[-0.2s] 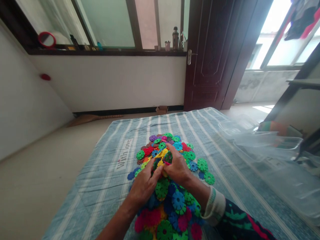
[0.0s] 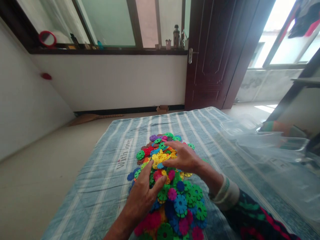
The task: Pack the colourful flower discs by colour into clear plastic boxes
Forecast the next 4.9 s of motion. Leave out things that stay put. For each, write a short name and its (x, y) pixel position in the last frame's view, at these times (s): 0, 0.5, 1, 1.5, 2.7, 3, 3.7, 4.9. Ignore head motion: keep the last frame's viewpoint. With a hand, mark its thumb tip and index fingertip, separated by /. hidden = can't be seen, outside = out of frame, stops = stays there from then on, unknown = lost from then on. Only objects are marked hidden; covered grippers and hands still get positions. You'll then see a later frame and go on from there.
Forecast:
pile of colourful flower discs: (169, 187) (168, 188) (172, 193) (172, 197) (167, 186) (166, 186) (170, 189) (174, 201)
left hand: (163, 176)/(152, 162) (172, 170)/(164, 150) unknown
right hand: (165, 160)/(164, 141) (166, 144)/(166, 146) (165, 160)/(165, 148) (203, 215)/(197, 176) (164, 137)/(168, 130) (160, 143)/(161, 141) (196, 188)/(190, 167) (169, 149)/(168, 136)

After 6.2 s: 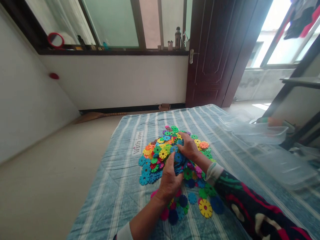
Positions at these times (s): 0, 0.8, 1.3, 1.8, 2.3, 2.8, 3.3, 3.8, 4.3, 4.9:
left hand: (181, 173)/(176, 151) (170, 168)/(156, 153) (179, 164)/(169, 147) (170, 170)/(167, 157) (172, 160)/(171, 155) (170, 167)/(171, 160) (172, 165)/(172, 157) (172, 226)/(169, 190) (172, 177)/(168, 163) (179, 182)/(177, 168)
right hand: (179, 145)/(176, 132) (182, 138)/(183, 137) (169, 142)/(168, 140) (207, 207)/(196, 166) (184, 162)/(178, 148) (178, 141)/(174, 135) (189, 172)/(183, 157) (188, 188)/(183, 166) (189, 167)/(186, 153) (178, 155)/(177, 151)

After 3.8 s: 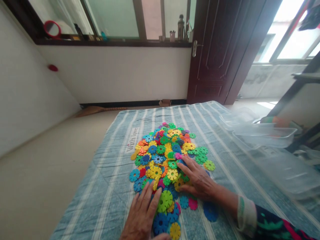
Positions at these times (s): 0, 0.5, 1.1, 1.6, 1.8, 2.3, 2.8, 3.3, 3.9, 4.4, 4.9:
pile of colourful flower discs: (169, 170) (170, 166) (167, 166) (167, 170) (167, 171) (166, 169) (168, 170) (166, 168) (165, 165) (165, 162) (165, 158)
left hand: (162, 230)/(160, 193) (165, 179)/(161, 163) (171, 185)/(169, 171) (158, 167)/(158, 163) (160, 164)/(162, 162) (178, 172)/(178, 167) (163, 165)/(167, 158) (154, 158)/(154, 153) (151, 142)/(150, 142) (141, 141)/(141, 141) (142, 141)/(142, 142)
right hand: (181, 191)/(177, 167) (183, 169)/(182, 154) (173, 156)/(172, 151) (179, 158)/(173, 156) (192, 155)/(189, 150) (173, 148)/(172, 138) (182, 137)/(180, 131) (183, 154)/(181, 145) (173, 152)/(171, 149) (177, 142)/(175, 145) (177, 135)/(175, 138)

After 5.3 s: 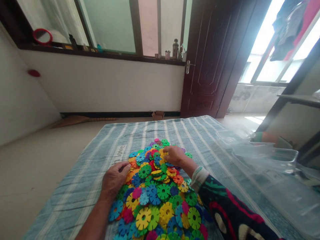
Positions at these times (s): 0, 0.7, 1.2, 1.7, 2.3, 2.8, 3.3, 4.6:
yellow flower disc: (164, 155) (196, 145) (195, 149) (198, 151) (198, 151) (197, 150) (198, 151) (195, 146)
right hand: (167, 157)/(163, 155) (197, 145)/(196, 142) (193, 150)/(195, 150) (172, 156)/(172, 152) (179, 156)/(177, 151) (199, 152)/(198, 149) (197, 153)/(198, 151) (192, 149)/(193, 145)

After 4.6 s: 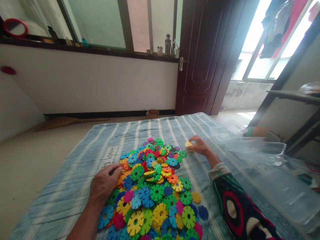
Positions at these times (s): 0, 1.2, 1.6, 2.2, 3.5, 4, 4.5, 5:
yellow flower disc: (189, 145) (191, 134) stops
right hand: (187, 147)/(187, 143) (191, 137)/(189, 136) (191, 132)/(190, 131) (190, 133)/(190, 130) (171, 156)/(170, 152) (170, 155)/(166, 148) (161, 158)/(160, 153) (162, 156)/(162, 155)

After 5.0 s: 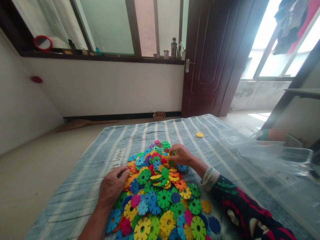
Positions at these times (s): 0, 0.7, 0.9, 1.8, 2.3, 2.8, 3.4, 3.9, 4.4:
yellow flower disc: (171, 155) (172, 162) (172, 161) (179, 154) (178, 155) (178, 153) (178, 155) (195, 133) (199, 132)
right hand: (170, 159)/(170, 157) (171, 169)/(171, 165) (172, 164)/(172, 164) (182, 154)/(177, 150) (182, 158)/(175, 155) (180, 155)/(176, 152) (179, 158)/(176, 156) (191, 138)/(189, 132) (199, 134)/(197, 131)

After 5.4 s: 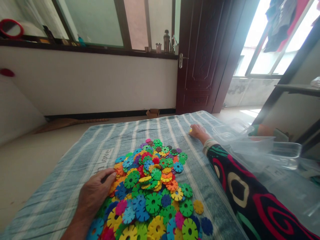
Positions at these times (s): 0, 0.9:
right hand: (191, 132)/(191, 129) (176, 156)/(170, 154)

